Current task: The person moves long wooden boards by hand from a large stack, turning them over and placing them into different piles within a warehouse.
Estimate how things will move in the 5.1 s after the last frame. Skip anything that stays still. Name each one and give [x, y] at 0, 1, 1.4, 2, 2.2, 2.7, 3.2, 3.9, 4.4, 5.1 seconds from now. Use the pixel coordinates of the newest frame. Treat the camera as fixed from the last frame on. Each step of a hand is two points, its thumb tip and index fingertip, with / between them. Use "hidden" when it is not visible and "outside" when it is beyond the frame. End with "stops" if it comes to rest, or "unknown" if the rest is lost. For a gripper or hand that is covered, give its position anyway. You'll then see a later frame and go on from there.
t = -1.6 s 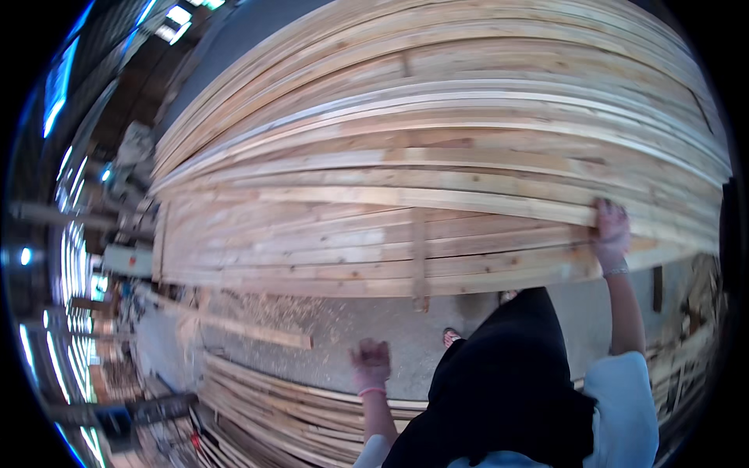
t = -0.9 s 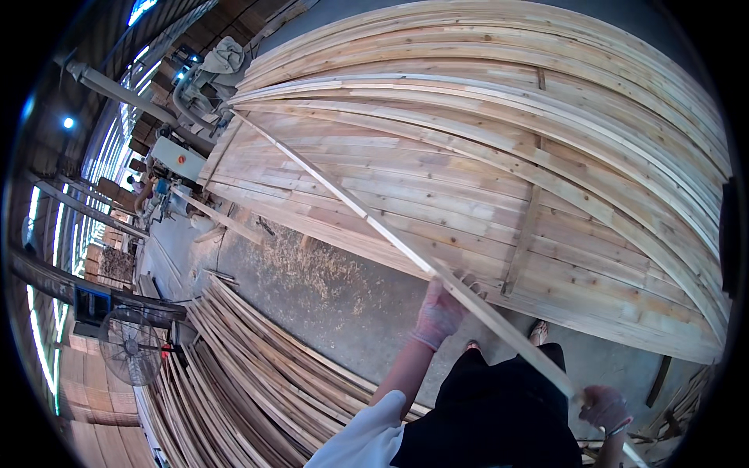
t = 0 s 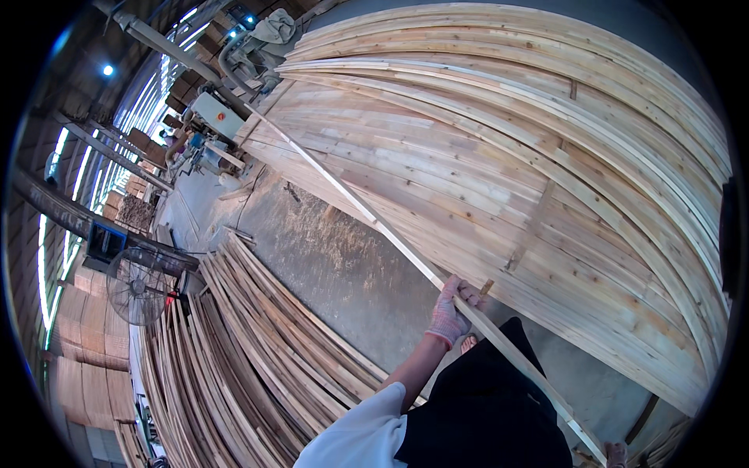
long thin wooden board: [415, 257] [449, 328] [522, 365] [451, 314] [418, 285] [348, 187] [405, 192] [385, 250] [223, 152] [223, 152]
long thin wooden board: [503, 139] [503, 139] [503, 139] [503, 139] [503, 139] [503, 139] [503, 139] [503, 139] [525, 174] [425, 220]
left hand: [454, 276]/[462, 286] [483, 342]/[492, 341] [497, 357]/[498, 354] [498, 341]/[508, 343] [467, 313]/[476, 317] [354, 223]/[362, 221] [473, 336]/[482, 323] [358, 257]/[375, 256] [432, 304]/[440, 314] [438, 245]/[463, 247]
right hand: [609, 447]/[614, 448] [594, 380]/[595, 381] [554, 365]/[553, 369] [669, 403]/[664, 417] [663, 395]/[657, 410] [586, 330]/[589, 344] [445, 291]/[456, 286] [607, 289]/[619, 282] [652, 279]/[656, 266] [565, 404]/[566, 395]

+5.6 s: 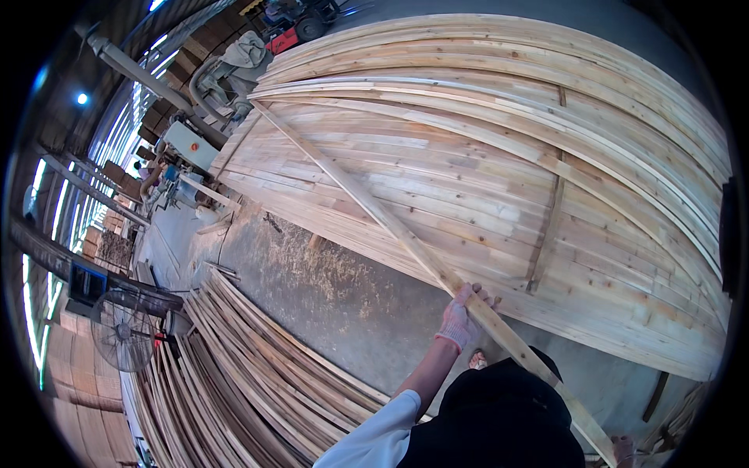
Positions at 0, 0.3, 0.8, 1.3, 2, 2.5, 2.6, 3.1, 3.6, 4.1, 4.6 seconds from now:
long thin wooden board: [415, 247] [435, 268] [461, 313] [430, 326] [454, 347] [458, 342] [453, 341] [410, 287] [450, 313] [433, 310] [372, 281]
long thin wooden board: [497, 140] [497, 140] [497, 140] [497, 140] [497, 140] [497, 140] [497, 140] [497, 140] [497, 140] [497, 140] [598, 200]
left hand: [470, 284]/[478, 287] [487, 298]/[493, 302] [501, 328]/[505, 328] [475, 336]/[480, 335] [495, 357]/[502, 355] [501, 342]/[512, 341] [467, 321]/[476, 321] [320, 243]/[335, 238] [487, 364]/[496, 354] [385, 295]/[398, 295] [443, 325]/[459, 325]
right hand: [615, 439]/[618, 442] [621, 431]/[624, 432] [642, 414]/[643, 419] [645, 385]/[645, 391] [588, 364]/[589, 365] [680, 384]/[687, 377] [680, 386]/[687, 378] [604, 344]/[608, 342] [454, 320]/[463, 314] [569, 302]/[576, 292] [657, 249]/[660, 242]

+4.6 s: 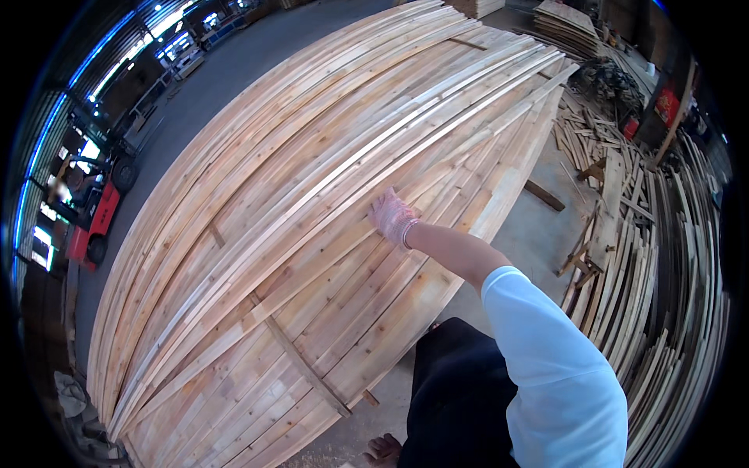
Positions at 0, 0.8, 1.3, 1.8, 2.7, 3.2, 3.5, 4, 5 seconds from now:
long thin wooden board: [316, 256] [269, 383] [272, 467] [293, 457] outside outside outside outside outside
left hand: [363, 451]/[370, 438] [372, 460]/[383, 458] [308, 452]/[312, 433] [324, 427]/[328, 417] [353, 451]/[354, 446] [391, 440]/[393, 430] [404, 427]/[408, 414] [388, 444]/[394, 429] [386, 459]/[389, 440]
right hand: [386, 223]/[382, 213] [453, 273]/[453, 265] [505, 357]/[501, 351] [558, 273]/[564, 269] [530, 251]/[534, 242] [435, 362]/[443, 353] [412, 403]/[421, 392] [537, 229]/[545, 223] [372, 454]/[375, 441]

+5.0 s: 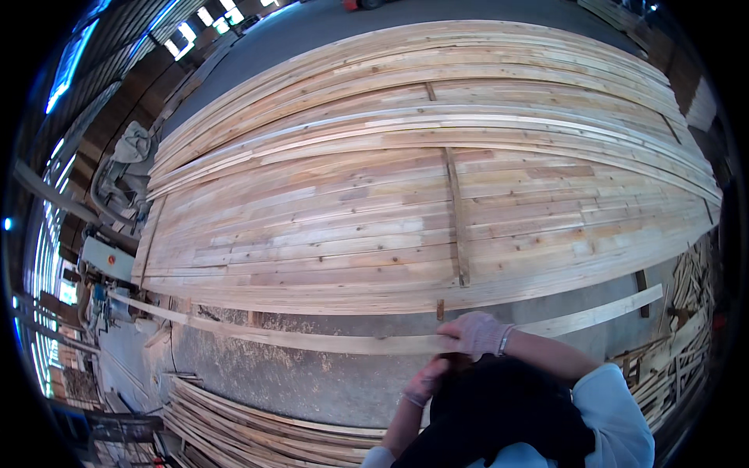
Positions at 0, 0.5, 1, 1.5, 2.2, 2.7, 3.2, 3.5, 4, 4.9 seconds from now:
long thin wooden board: [380, 345] [392, 337] [311, 326] [138, 324] [138, 324] [138, 324] [138, 324] hidden hidden hidden
long thin wooden board: [427, 142] [427, 142] [427, 142] [430, 135] [347, 280] [359, 302] [419, 307] [450, 321] [407, 349] [380, 353]
left hand: [441, 359]/[452, 347] [340, 347]/[353, 345] [370, 365]/[383, 359] [400, 363]/[413, 372] [396, 307]/[419, 295] [409, 308]/[420, 305] [447, 321]/[477, 307] [463, 334]/[501, 319] [424, 354]/[462, 330] [484, 339]/[497, 332]
right hand: [444, 342]/[449, 335] [496, 324]/[495, 315] [533, 179]/[536, 167] [534, 143]/[533, 141] [554, 332]/[543, 327] [616, 353]/[620, 351] [638, 333]/[643, 332] [650, 325]/[654, 324] [632, 309]/[637, 304] [525, 321]/[523, 317]

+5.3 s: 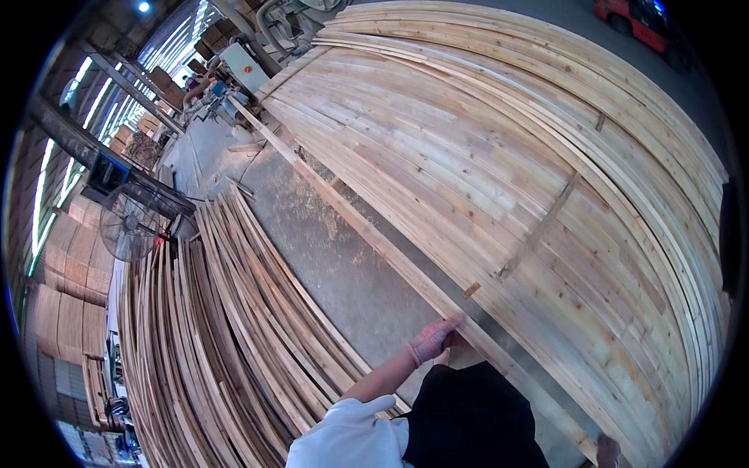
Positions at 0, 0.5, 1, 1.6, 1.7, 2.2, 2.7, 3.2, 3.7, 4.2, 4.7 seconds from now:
long thin wooden board: [415, 278] [382, 233] [355, 220] [359, 223] [359, 225] [363, 224] [291, 80] [291, 80] [291, 80] hidden hidden
long thin wooden board: hidden hidden hidden hidden hidden hidden hidden [586, 164] [555, 129] [534, 162] [508, 169]
bunch of long wooden boards: hidden hidden hidden hidden hidden hidden [580, 162] [580, 162] [546, 135] [524, 175] [495, 203]
left hand: [456, 317]/[467, 322] [358, 206]/[373, 208] [428, 315]/[453, 314] [381, 242]/[396, 243] [390, 257]/[407, 257] [409, 283]/[421, 284] [373, 258]/[380, 259] [393, 279]/[395, 289] [378, 312]/[385, 319] [396, 278]/[405, 279] [461, 228]/[464, 232]
right hand: [601, 429]/[601, 435] [583, 378]/[576, 392] [448, 302]/[457, 297] [532, 360]/[534, 363] [505, 347]/[510, 349] [464, 311]/[472, 301] [552, 291]/[560, 282] [632, 213]/[645, 203] [624, 176]/[633, 191] [605, 257]/[618, 242] [607, 284]/[620, 267]

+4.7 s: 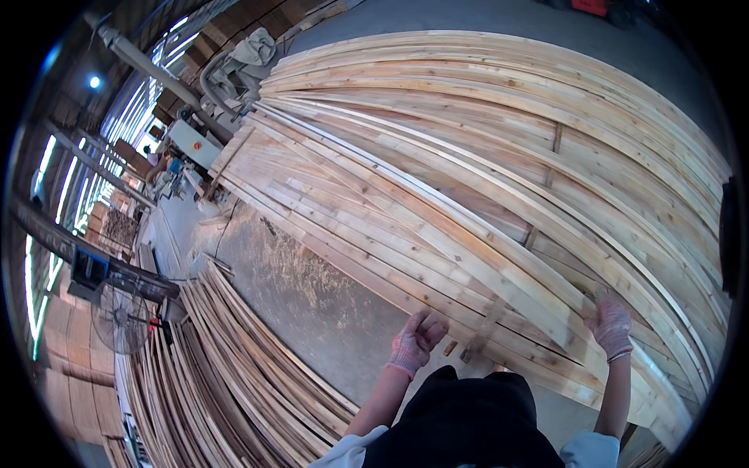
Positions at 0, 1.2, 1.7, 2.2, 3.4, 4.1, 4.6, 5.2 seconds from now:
long thin wooden board: [462, 236] [433, 225] [410, 277] [380, 302] [382, 375] [357, 361] [370, 359] [366, 392]
left hand: [421, 314]/[425, 315] [411, 344]/[428, 342] [472, 322]/[487, 324] [466, 382]/[472, 382] [468, 407]/[476, 407] [384, 362]/[393, 367] [362, 355]/[381, 356] [427, 417]/[444, 420]
right hand: [590, 325]/[603, 303] [583, 337]/[595, 331] [562, 460]/[585, 447] outside [509, 447]/[523, 438] [592, 464]/[604, 457] [586, 449]/[590, 449] unknown

